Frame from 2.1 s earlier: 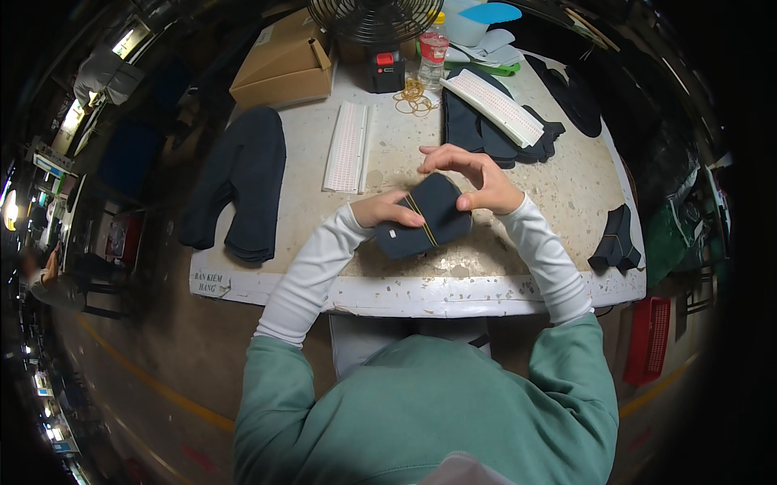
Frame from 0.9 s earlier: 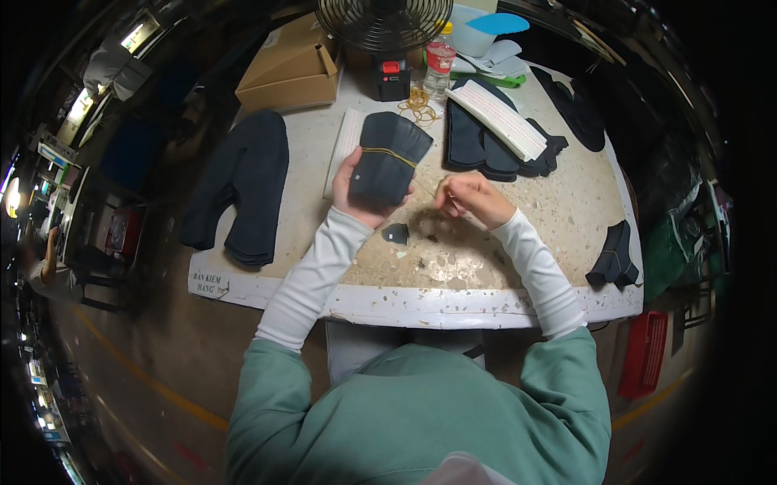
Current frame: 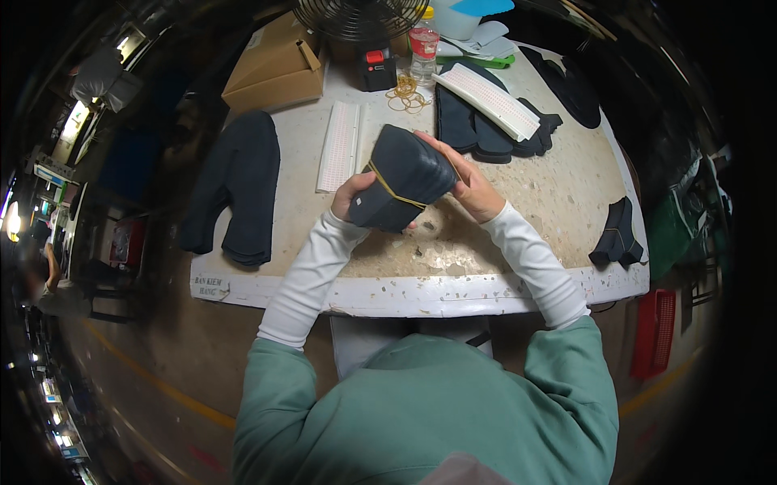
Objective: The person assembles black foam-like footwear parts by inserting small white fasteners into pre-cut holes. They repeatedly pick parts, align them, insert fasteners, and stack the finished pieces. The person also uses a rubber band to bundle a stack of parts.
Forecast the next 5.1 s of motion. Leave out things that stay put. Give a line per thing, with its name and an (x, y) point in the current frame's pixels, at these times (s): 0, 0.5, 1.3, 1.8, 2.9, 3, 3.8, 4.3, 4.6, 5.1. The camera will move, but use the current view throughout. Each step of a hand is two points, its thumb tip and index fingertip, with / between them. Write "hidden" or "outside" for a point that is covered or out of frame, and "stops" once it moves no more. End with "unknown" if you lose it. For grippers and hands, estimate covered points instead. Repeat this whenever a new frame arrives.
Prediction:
rubber-banded bundle of small black pieces: (398, 182) (419, 219) (656, 222) (640, 228) stops
white sticker sheet with red print: (341, 147) (341, 147) (341, 147) (341, 147) (457, 180) (476, 167) (500, 188) (501, 193) (505, 189) (507, 196)
stack of black U-shaped shoe uppers: (240, 179) (240, 179) (240, 179) (240, 179) (240, 179) (241, 183) (321, 180) (322, 180) (319, 177) (314, 167)
left hand: (362, 168)/(406, 167) (410, 214)/(418, 211) (407, 188)/(414, 193) (360, 161)/(367, 158) (230, 143)/(216, 140) (216, 145)/(200, 156) (320, 128)/(300, 127) (276, 269)/(239, 249) (271, 266)/(258, 239) (241, 194)/(238, 178)
right hand: (458, 186)/(420, 138) (431, 217)/(422, 172) (667, 226)/(659, 226) (649, 223)/(664, 218) (492, 167)/(487, 159) (519, 161)/(514, 152) (533, 164)/(528, 160) (538, 172)/(534, 167) (545, 175)/(540, 170) (552, 182)/(546, 174)

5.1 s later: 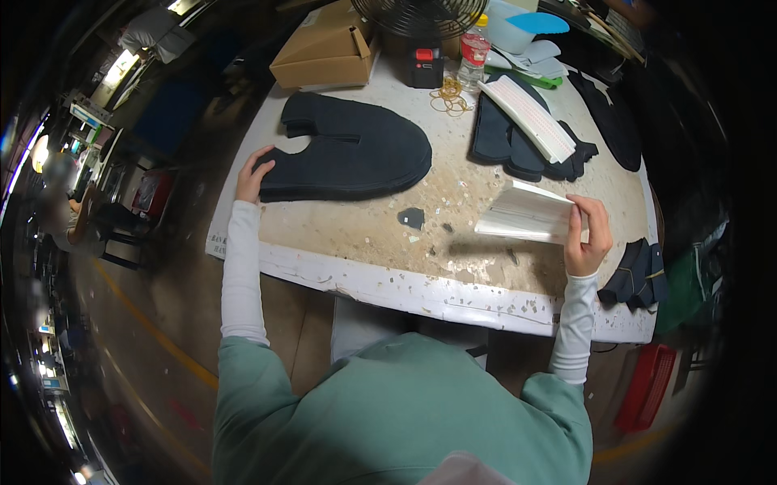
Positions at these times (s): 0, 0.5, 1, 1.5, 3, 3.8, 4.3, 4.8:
white sticker sheet with red print: (531, 215) (512, 233) (483, 223) (485, 221) (504, 231) (514, 231) (495, 238) (495, 238)
stack of black U-shaped shoe uppers: (348, 150) (393, 149) (393, 149) (393, 149) (393, 149) (393, 149) (389, 150) (373, 136)
left hand: (273, 164)/(273, 148) (333, 140)/(331, 121) (443, 209)/(444, 191) (443, 204)/(445, 202) (444, 210)/(450, 210) (444, 211)/(453, 221) (434, 194)/(436, 185) (444, 184)/(430, 149)
right hand: (576, 209)/(572, 200) (538, 209)/(537, 205) (492, 191)/(495, 188) (478, 198)/(479, 189) (457, 214)/(449, 183) (455, 224)/(435, 188) (472, 186)/(465, 163) (455, 151)/(457, 149)

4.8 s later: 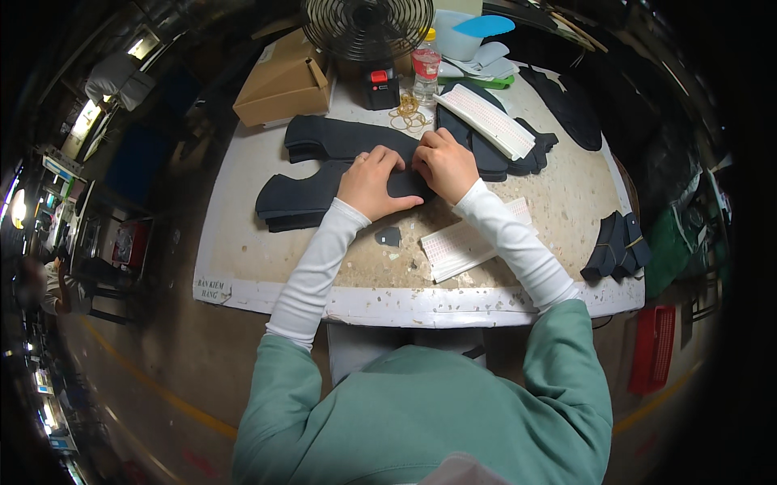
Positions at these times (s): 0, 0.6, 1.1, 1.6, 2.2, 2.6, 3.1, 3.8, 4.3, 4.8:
left hand: (414, 199)/(396, 167) (407, 197)/(398, 167) (395, 186)/(398, 160) (384, 179)/(394, 157) (389, 183)/(387, 169) (400, 193)/(402, 168) (394, 198)/(398, 172) (405, 203)/(397, 179) (412, 205)/(402, 184) (385, 178)/(392, 166)
right hand: (420, 166)/(422, 163) (416, 172)/(416, 168) (420, 169)/(423, 159) (429, 157)/(432, 150) (435, 157)/(438, 142) (431, 161)/(430, 150) (422, 169)/(422, 158) (429, 166)/(413, 109) (445, 156)/(441, 96) (416, 170)/(410, 108)

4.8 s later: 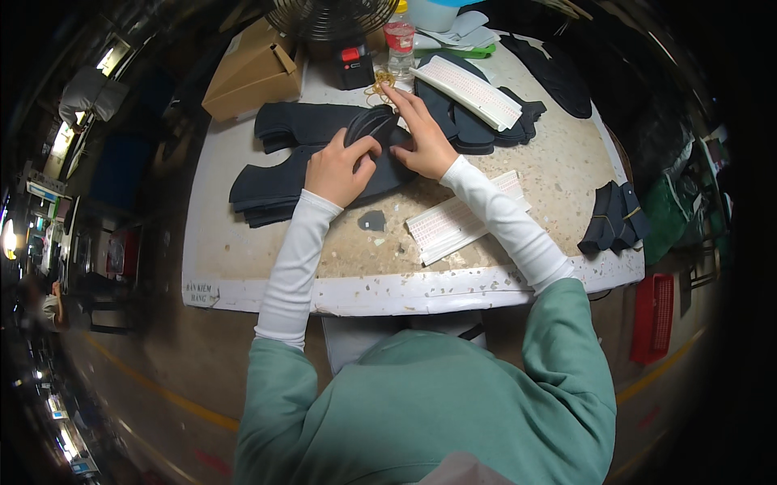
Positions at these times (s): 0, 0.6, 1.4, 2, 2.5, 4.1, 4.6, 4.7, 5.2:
white sticker sheet with red print: (461, 221) (461, 221) (472, 217) (411, 230) (391, 217) (390, 226) (391, 231) (391, 232) (390, 246)
left hand: (364, 159)/(370, 146) (383, 188)/(375, 156) (241, 162)/(223, 155) (281, 147)/(265, 124) (410, 194)/(404, 180) (404, 196)/(403, 195) (410, 202)/(407, 199) (409, 203)/(406, 201) (391, 174)/(388, 156)
right hand: (396, 149)/(384, 84) (409, 131)/(395, 83) (512, 191)/(508, 175) (447, 184)/(438, 168) (421, 181)/(422, 180) (429, 187)/(412, 154) (424, 199)/(408, 159) (423, 192)/(419, 142) (422, 142)/(411, 126)

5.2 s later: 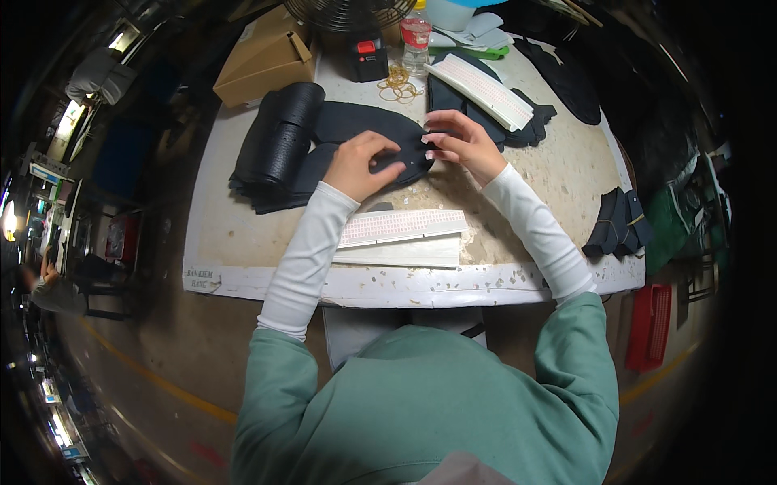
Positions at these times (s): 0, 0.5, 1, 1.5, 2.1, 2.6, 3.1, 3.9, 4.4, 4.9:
left hand: (402, 167)/(399, 149) (397, 170)/(394, 139) (404, 175)/(394, 151) (392, 165)/(392, 153) (393, 166)/(394, 144) (381, 150)/(385, 131) (395, 169)/(390, 156) (401, 182)/(396, 161) (382, 158)/(386, 145) (387, 164)/(389, 150)
right hand: (434, 137)/(424, 120) (423, 129)/(426, 126) (422, 142)/(420, 136) (419, 146)/(418, 141) (415, 149)/(411, 143) (407, 156)/(406, 141) (439, 121)/(441, 110) (439, 129)/(443, 79) (411, 153)/(411, 90) (429, 137)/(428, 79)

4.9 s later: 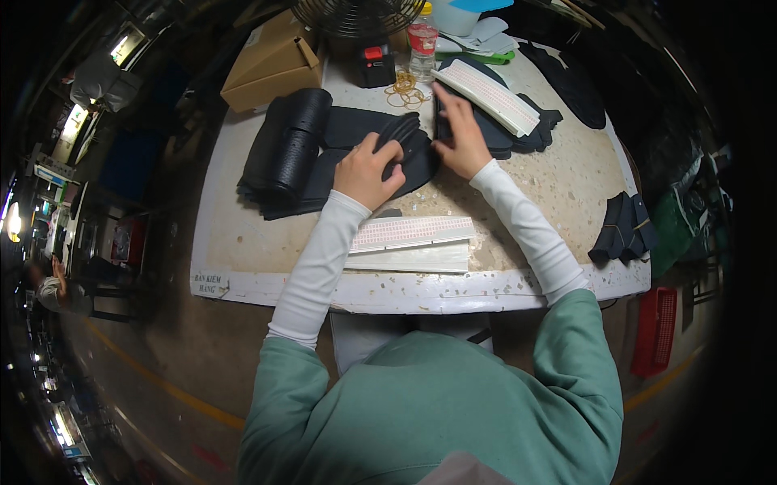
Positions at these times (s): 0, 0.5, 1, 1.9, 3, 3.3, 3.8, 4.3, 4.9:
white sticker sheet with red print: (404, 244) (404, 244) (404, 244) (404, 244) (409, 220) stops
left hand: (395, 170)/(398, 156) (405, 183)/(405, 170) (252, 118)/(243, 118) (378, 134)/(371, 117) (423, 207)/(415, 192) (419, 196)/(414, 196) unknown
right hand: (437, 143)/(435, 85) (437, 142)/(429, 99) (469, 163)/(457, 147) (518, 481)/outside (444, 181)/(444, 178) (444, 181)/(445, 172) (439, 186)/(443, 179) stops

